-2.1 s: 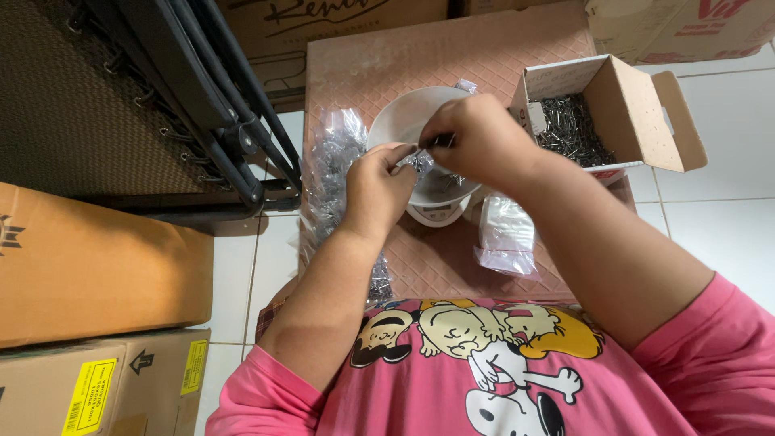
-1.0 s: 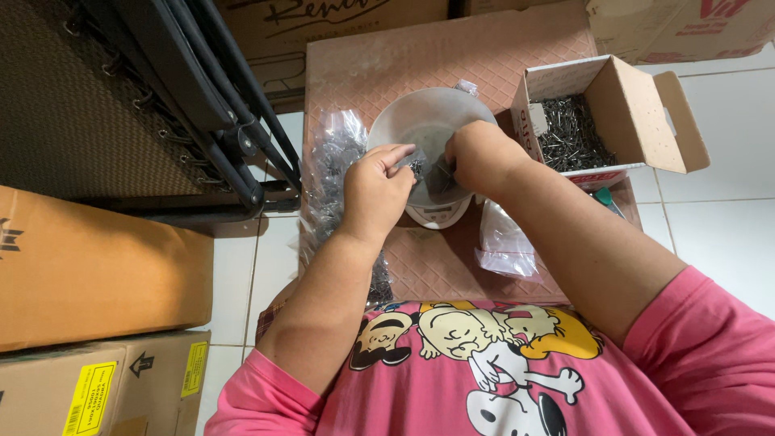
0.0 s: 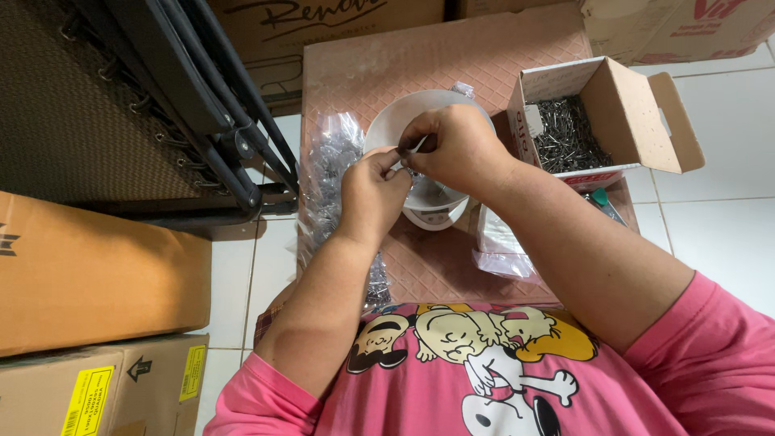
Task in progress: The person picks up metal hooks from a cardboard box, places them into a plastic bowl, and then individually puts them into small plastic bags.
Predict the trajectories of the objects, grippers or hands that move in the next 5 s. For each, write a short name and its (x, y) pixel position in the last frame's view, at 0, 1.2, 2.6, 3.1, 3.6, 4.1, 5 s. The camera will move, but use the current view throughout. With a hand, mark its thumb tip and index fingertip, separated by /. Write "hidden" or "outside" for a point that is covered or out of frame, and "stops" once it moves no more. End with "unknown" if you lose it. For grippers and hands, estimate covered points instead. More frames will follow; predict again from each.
right hand: (405, 158)/(400, 145) (428, 151)/(426, 141) (467, 168)/(460, 168) (483, 169)/(469, 166) (443, 171)/(452, 154) (407, 168)/(404, 151) (450, 177)/(448, 169)

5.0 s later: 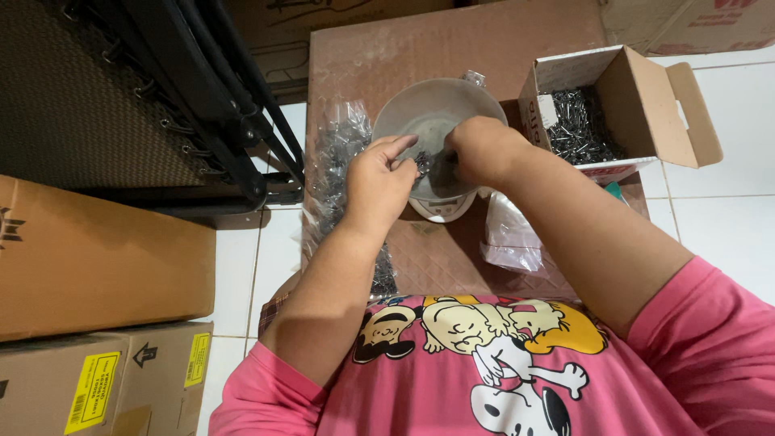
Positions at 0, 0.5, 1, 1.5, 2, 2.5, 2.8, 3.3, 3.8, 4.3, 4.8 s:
small clear plastic bag of metal hooks: (420, 162) (421, 160) (419, 160) (419, 160) (419, 161) (416, 160) (426, 162) (430, 162) (436, 174) (436, 222) (409, 232)
left hand: (407, 163)/(410, 135) (406, 163)/(411, 137) (404, 162)/(410, 137) (404, 162)/(411, 136) (404, 163)/(411, 137) (406, 158)/(417, 130) (415, 156)/(434, 131) (451, 181)/(449, 161) (463, 193)/(457, 159) (426, 208)/(441, 207) (340, 220)/(344, 204)
right hand: (458, 166)/(456, 158) (455, 182)/(450, 175) (449, 174)/(449, 168) (450, 172)/(446, 170) (446, 165)/(444, 159) (417, 164)/(414, 144) (438, 193)/(428, 168) (428, 153)/(435, 142) (441, 185)/(457, 156) (449, 229)/(449, 219) (423, 231)/(419, 224)

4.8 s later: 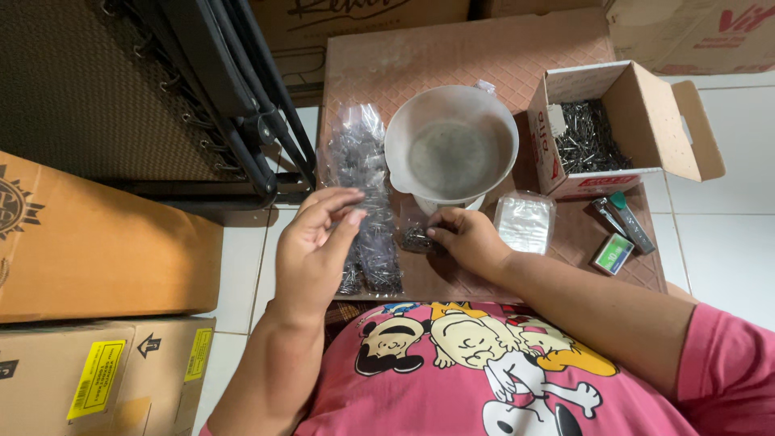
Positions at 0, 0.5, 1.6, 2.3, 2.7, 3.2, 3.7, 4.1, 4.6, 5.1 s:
small clear plastic bag of metal hooks: (418, 233) (414, 227) (412, 236) (401, 231) stops
left hand: (356, 212)/(361, 198) (287, 270)/(291, 259) (284, 296)/(288, 287) (291, 299)/(293, 287) (291, 298)/(295, 288) (291, 299)/(295, 289) (291, 313)/(299, 302) (323, 331)/(330, 317) (332, 328)/(337, 313) (332, 328)/(336, 311)
right hand: (432, 232)/(428, 225) (427, 221)/(423, 222) (432, 227)/(421, 227) (405, 253)/(401, 202) (422, 243)/(405, 217) (420, 248)/(406, 205) (420, 253)/(416, 231) (590, 118)/(577, 93) (566, 169)/(562, 132) (562, 167)/(561, 138)

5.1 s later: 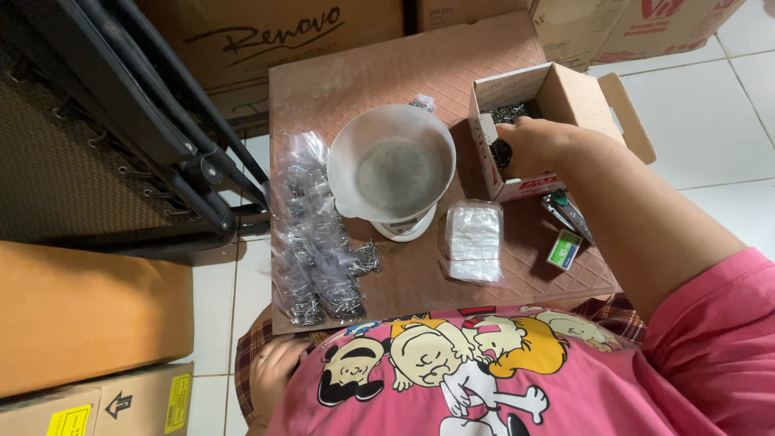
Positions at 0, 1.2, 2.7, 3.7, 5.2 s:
bunch of metal hooks: hidden hidden (400, 155) (388, 187) (388, 187)
right hand: (507, 172)/(504, 143) (505, 172)/(500, 160) (408, 163)/(401, 155) (499, 94)/(484, 87) (518, 151)/(517, 142)

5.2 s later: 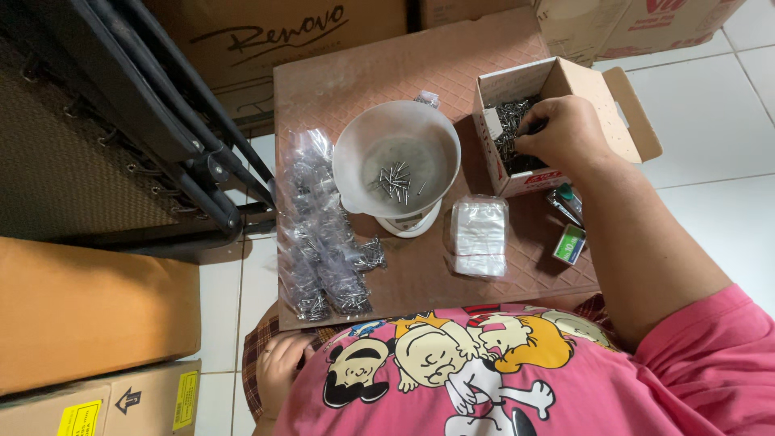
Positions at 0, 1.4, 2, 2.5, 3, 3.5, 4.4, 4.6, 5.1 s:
right hand: (522, 145)/(521, 135) (413, 154)/(413, 142) (407, 178)/(401, 173) (425, 147)/(416, 131) (504, 165)/(500, 137) (508, 168)/(503, 155) (529, 125)/(522, 115) (532, 94)/(522, 90) (413, 161)/(399, 159)

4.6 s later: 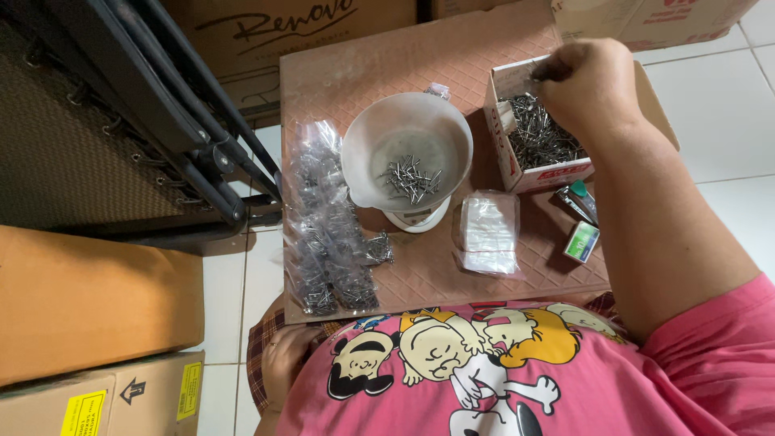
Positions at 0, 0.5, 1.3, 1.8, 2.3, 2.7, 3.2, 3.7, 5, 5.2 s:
right hand: (550, 87)/(540, 82) (423, 154)/(408, 151) (527, 163)/(538, 121) (533, 166)/(534, 148) (537, 168)/(526, 156) (537, 160)/(529, 162) (537, 142)/(534, 135) (446, 147)/(437, 131) (526, 168)/(528, 125) (548, 162)/(532, 142)

